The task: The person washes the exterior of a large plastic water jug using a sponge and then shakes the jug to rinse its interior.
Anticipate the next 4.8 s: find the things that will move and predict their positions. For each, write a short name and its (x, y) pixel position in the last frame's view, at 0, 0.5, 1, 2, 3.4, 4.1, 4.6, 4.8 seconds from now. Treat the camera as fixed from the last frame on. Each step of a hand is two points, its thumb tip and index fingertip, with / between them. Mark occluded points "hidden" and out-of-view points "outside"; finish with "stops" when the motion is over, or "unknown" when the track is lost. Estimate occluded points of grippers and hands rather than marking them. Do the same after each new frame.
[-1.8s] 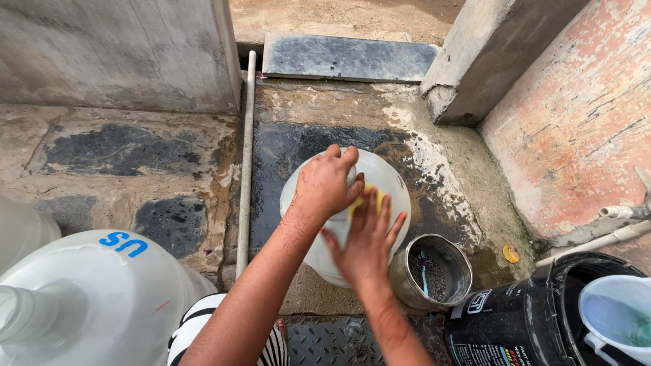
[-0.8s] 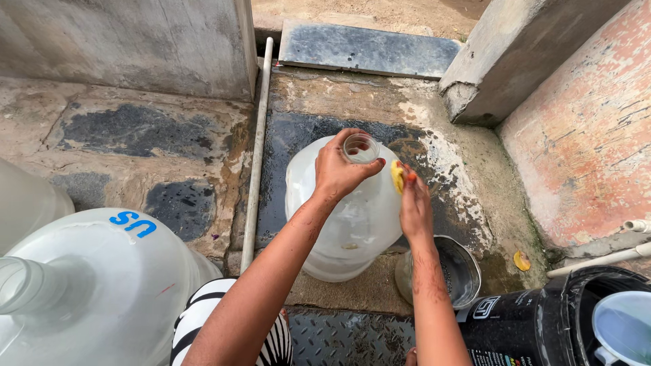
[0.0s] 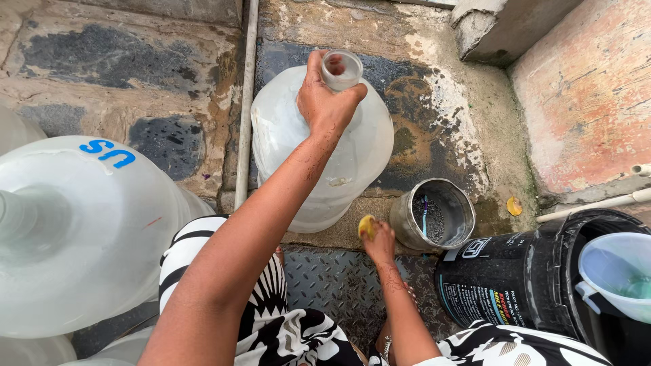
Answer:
large clear dented plastic water jug: (322, 142) (339, 86) (354, 127) (352, 105) (331, 98) (336, 131) (361, 143) (343, 164)
yellow sponge: (366, 226) (372, 251) stops
left hand: (362, 85)/(336, 59) (208, 5)/outside (236, 88)/(255, 10) outside (102, 21)/outside (269, 36)/(256, 1) (271, 24)/(246, 19) (281, 34)/(251, 19)
right hand: (360, 228)/(369, 222) (476, 160)/(432, 156) (427, 184)/(394, 177) (481, 200)/(433, 185) (478, 188)/(428, 175) (428, 204)/(390, 199) (457, 207)/(425, 194) (427, 214)/(398, 211)

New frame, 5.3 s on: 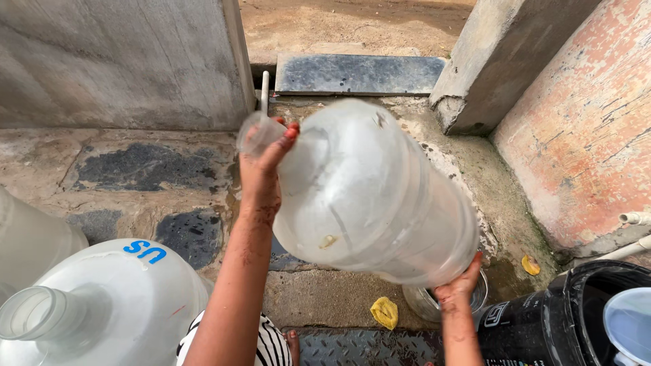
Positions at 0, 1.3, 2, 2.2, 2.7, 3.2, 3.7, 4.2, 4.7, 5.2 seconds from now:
large clear dented plastic water jug: (371, 195) (341, 187) (394, 272) (394, 215) (455, 90) (384, 219) (382, 206) (409, 170) (398, 193) (391, 204)
left hand: (296, 140)/(282, 128) (227, 152)/(207, 110) (273, 187)/(256, 220) (244, 162)/(243, 183) (230, 153)/(246, 158) (253, 152)/(249, 179) (257, 128)/(257, 138) (244, 146)/(247, 151) (247, 166)/(255, 180) (253, 179)/(255, 191)
right hand: (483, 253)/(459, 238) (476, 248)/(438, 236) (506, 243)/(506, 243) (526, 202)/(524, 197) outside (498, 203)/(498, 210) (490, 205)/(490, 206) (560, 192)/(549, 180) (547, 183)/(530, 176) (521, 180)/(509, 182)

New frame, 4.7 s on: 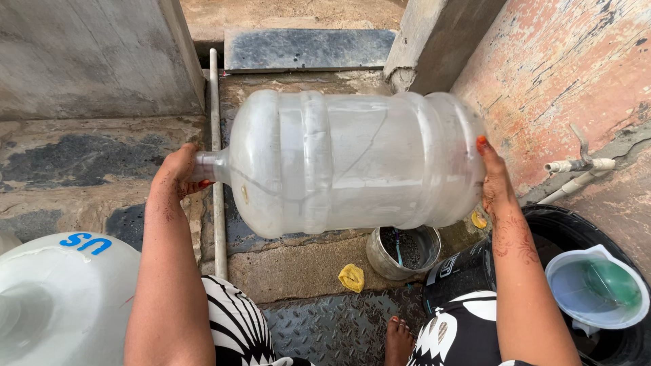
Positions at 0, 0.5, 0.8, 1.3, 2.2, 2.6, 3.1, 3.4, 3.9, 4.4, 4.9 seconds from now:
large clear dented plastic water jug: (351, 163) (346, 174) (345, 193) (346, 142) (359, 140) (353, 168) (380, 143) (360, 172) (378, 136) (371, 166) (381, 148)
left hand: (195, 147)/(207, 161) (204, 160)/(207, 173) (211, 162)/(209, 174) (194, 139)/(197, 142) (187, 120)/(194, 115) (208, 144)/(209, 150) (186, 100)/(197, 103) (221, 138)/(221, 153) (195, 91)/(198, 93) (224, 141)/(230, 149) (221, 109)/(221, 111)
right hand: (482, 141)/(471, 137) (462, 141)/(454, 145) (444, 153)/(443, 166) (527, 137)/(470, 134) (545, 142)/(504, 120) (471, 145)/(465, 146) (558, 153)/(548, 124) (473, 143)/(473, 145) (553, 138)/(537, 118) (482, 142)/(479, 146) (536, 137)/(525, 117)

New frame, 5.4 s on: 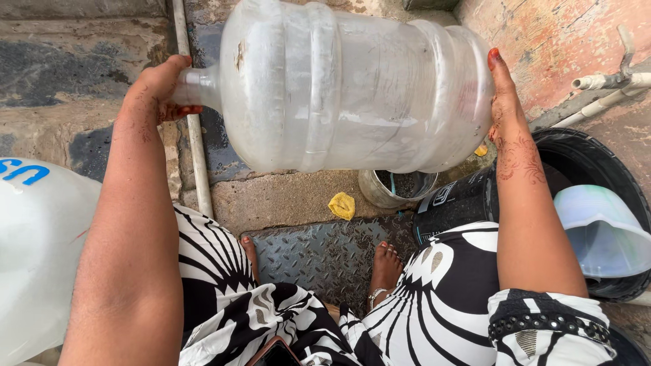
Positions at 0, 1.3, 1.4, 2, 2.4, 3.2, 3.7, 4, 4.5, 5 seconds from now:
large clear dented plastic water jug: (351, 88) (345, 107) (341, 117) (354, 117) (354, 122) (364, 56) (348, 108) (342, 104) (336, 97) (340, 101)
left hand: (187, 60)/(192, 82) (181, 75)/(192, 106) (187, 90)/(195, 118) (192, 86)/(202, 109) (200, 99)/(208, 126) (169, 47)/(181, 63) (188, 81)/(187, 98) (181, 76)/(180, 91) (176, 76)/(175, 95) (182, 75)/(180, 92)
right hand: (495, 53)/(491, 58) (477, 73)/(468, 87) (467, 83)/(461, 97) (466, 81)/(465, 99) (455, 86)/(463, 105) (513, 58)/(512, 38) (456, 99)/(464, 91) (450, 120)/(464, 80) (446, 118)/(462, 70) (464, 82)/(466, 76)

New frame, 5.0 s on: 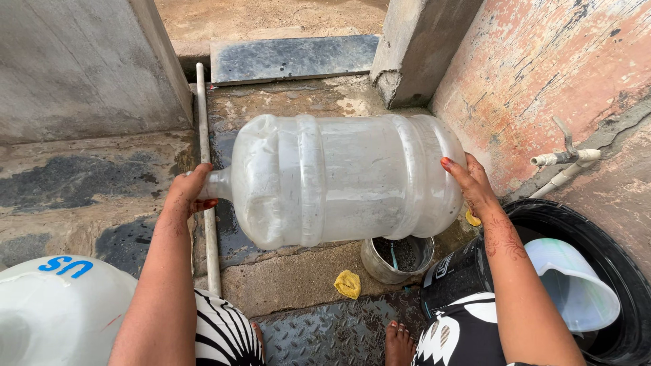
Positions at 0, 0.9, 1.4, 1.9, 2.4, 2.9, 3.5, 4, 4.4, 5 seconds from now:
large clear dented plastic water jug: (344, 180) (361, 196) (360, 196) (391, 127) (361, 184) (389, 120) (375, 138) (364, 170) (380, 120) (358, 186)
left hand: (210, 167)/(206, 179) (229, 172)/(228, 195) (224, 172)/(227, 195) (203, 130)/(210, 129) (215, 165)/(217, 173) (185, 118)/(204, 127) (197, 130)/(205, 137) (210, 160)/(216, 164) (185, 137)/(193, 132) (213, 170)/(220, 182)
right hand: (446, 162)/(448, 154) (447, 162)/(453, 176) (447, 163)/(456, 177) (539, 126)/(512, 123) (456, 154)/(461, 159) (565, 131)/(516, 114) (518, 141)/(499, 128) (470, 149)/(465, 148) (507, 144)/(494, 118) (448, 152)/(454, 164)

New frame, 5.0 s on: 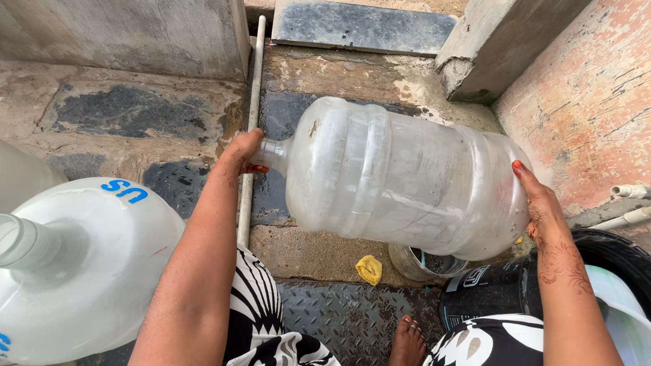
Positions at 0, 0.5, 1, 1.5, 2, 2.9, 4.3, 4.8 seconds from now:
large clear dented plastic water jug: (405, 179) (405, 180) (409, 187) (406, 188) (404, 180) (418, 151) (437, 133) (428, 139)
left hand: (261, 133)/(264, 146) (266, 130)/(268, 147) (273, 134)/(275, 159) (274, 130)/(273, 154) (265, 122)/(264, 140) (264, 103)/(253, 112) (260, 100)/(269, 116) (263, 98)/(266, 110)
right hand: (517, 163)/(514, 178) (514, 167)/(518, 185) (510, 178)/(517, 192) (510, 180)/(509, 194) (519, 173)/(520, 186) (547, 165)/(535, 163) (606, 168)/(584, 143) (603, 163)/(570, 147)

